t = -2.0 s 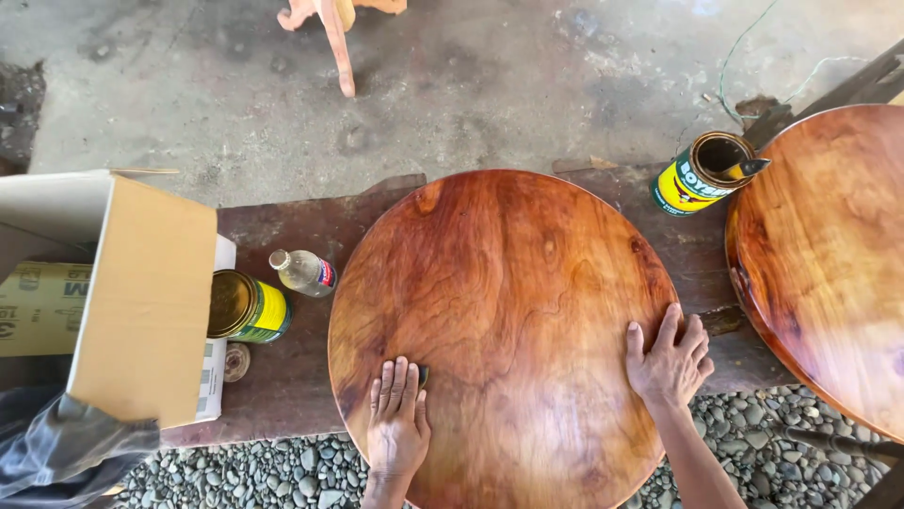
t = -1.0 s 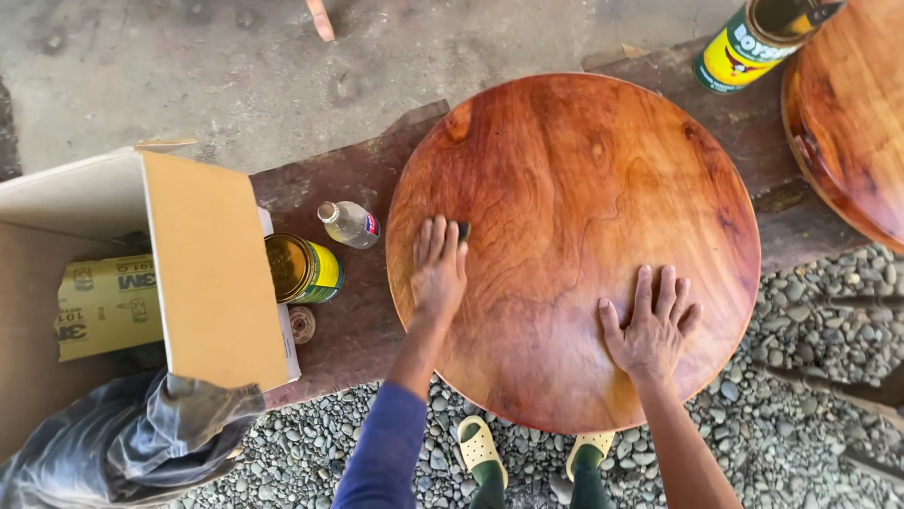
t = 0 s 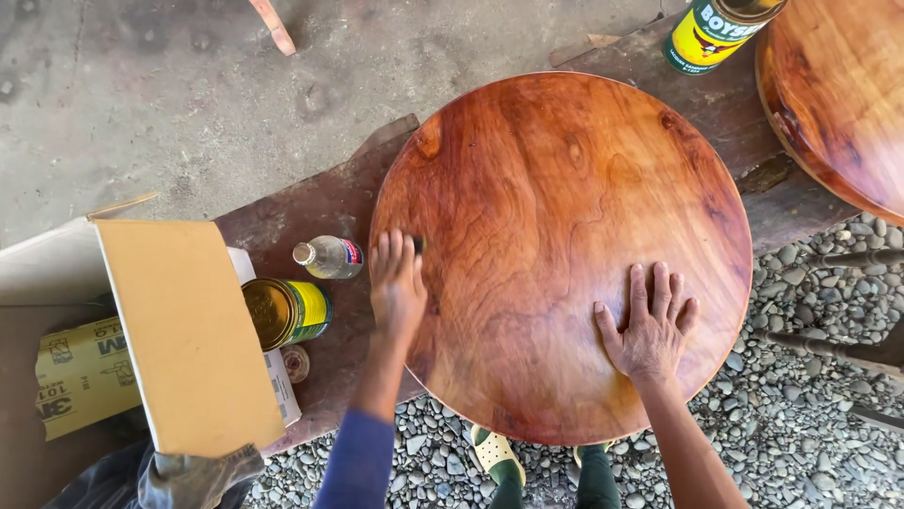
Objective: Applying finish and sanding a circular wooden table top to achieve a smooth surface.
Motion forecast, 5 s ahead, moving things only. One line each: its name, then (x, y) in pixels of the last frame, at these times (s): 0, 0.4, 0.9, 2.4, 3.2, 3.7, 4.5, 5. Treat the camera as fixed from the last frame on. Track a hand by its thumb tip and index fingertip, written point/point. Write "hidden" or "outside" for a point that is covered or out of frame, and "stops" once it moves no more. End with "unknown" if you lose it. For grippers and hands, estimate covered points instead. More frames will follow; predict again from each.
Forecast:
small dark sandpaper piece: (415, 246) (427, 294) (426, 322) (499, 330) (566, 351) (591, 347) (533, 187) (530, 134)
left hand: (420, 263)/(409, 243) (430, 302)/(418, 284) (429, 324)/(416, 303) (500, 341)/(495, 321) (570, 362)/(559, 334) (590, 355)/(575, 330) (534, 202)/(527, 185) (528, 149)/(519, 131)
right hand: (598, 307)/(638, 266) (599, 306)/(639, 265) (598, 303)/(639, 262) (596, 297)/(629, 260) (623, 329)/(646, 288) (640, 321)/(672, 281) (662, 208)/(707, 169) (659, 201)/(703, 162)

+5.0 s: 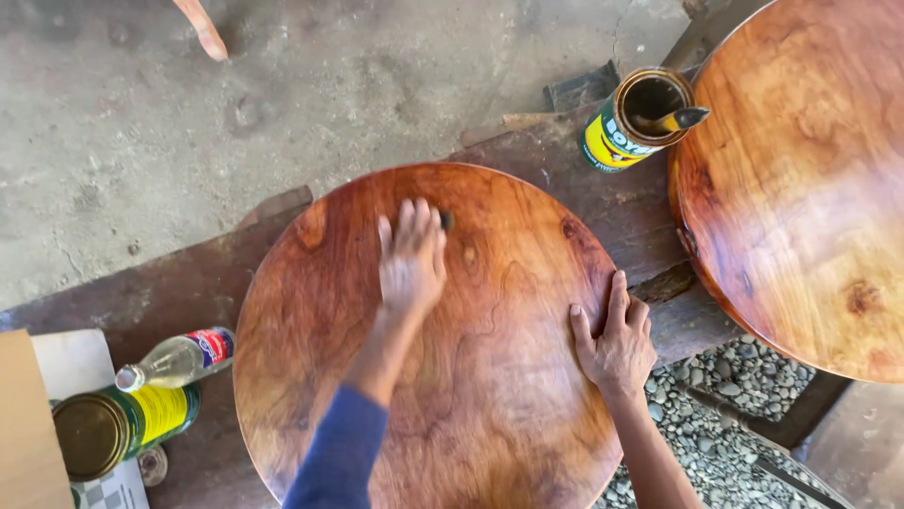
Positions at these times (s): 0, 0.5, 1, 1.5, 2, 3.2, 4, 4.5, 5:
small dark sandpaper piece: (444, 222) (512, 425) outside outside outside (526, 447) (473, 322) (481, 329) (468, 267)
left hand: (439, 239)/(432, 217) (511, 450)/(505, 418) outside outside/(557, 506) outside (361, 432)/(327, 407) (362, 399)/(320, 367) (363, 397)/(320, 365) (372, 409)/(327, 377)
right hand: (573, 314)/(622, 277) (577, 319)/(627, 281) outside/(618, 460) outside outside (528, 464)/(522, 434) (480, 358)/(476, 327) (482, 355)/(478, 327) (486, 292)/(467, 262)

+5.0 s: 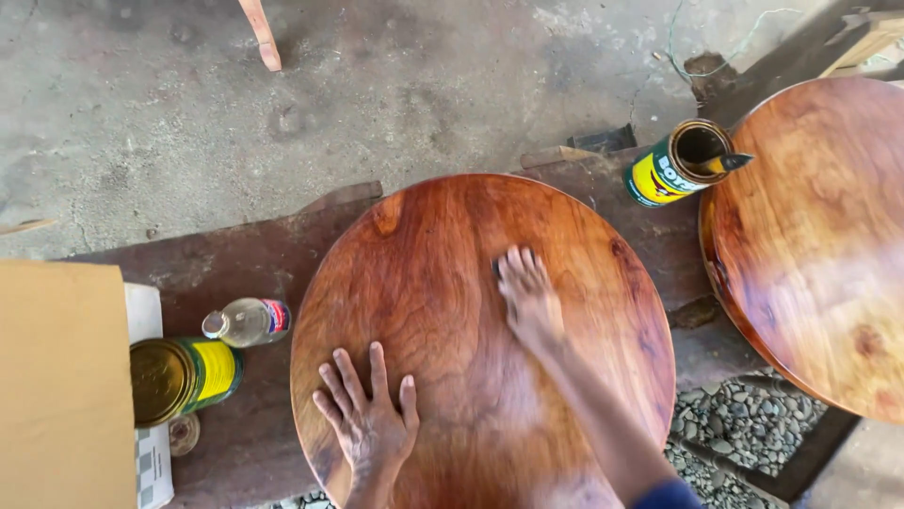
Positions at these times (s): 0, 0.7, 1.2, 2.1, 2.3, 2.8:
small dark sandpaper piece: (501, 267) (480, 214) (516, 367) (500, 194) (521, 281) (534, 257)
right hand: (515, 292)/(502, 262) (483, 224)/(479, 202) (519, 377)/(514, 348) (506, 217)/(502, 192) (525, 303)/(519, 273) (537, 284)/(534, 256)

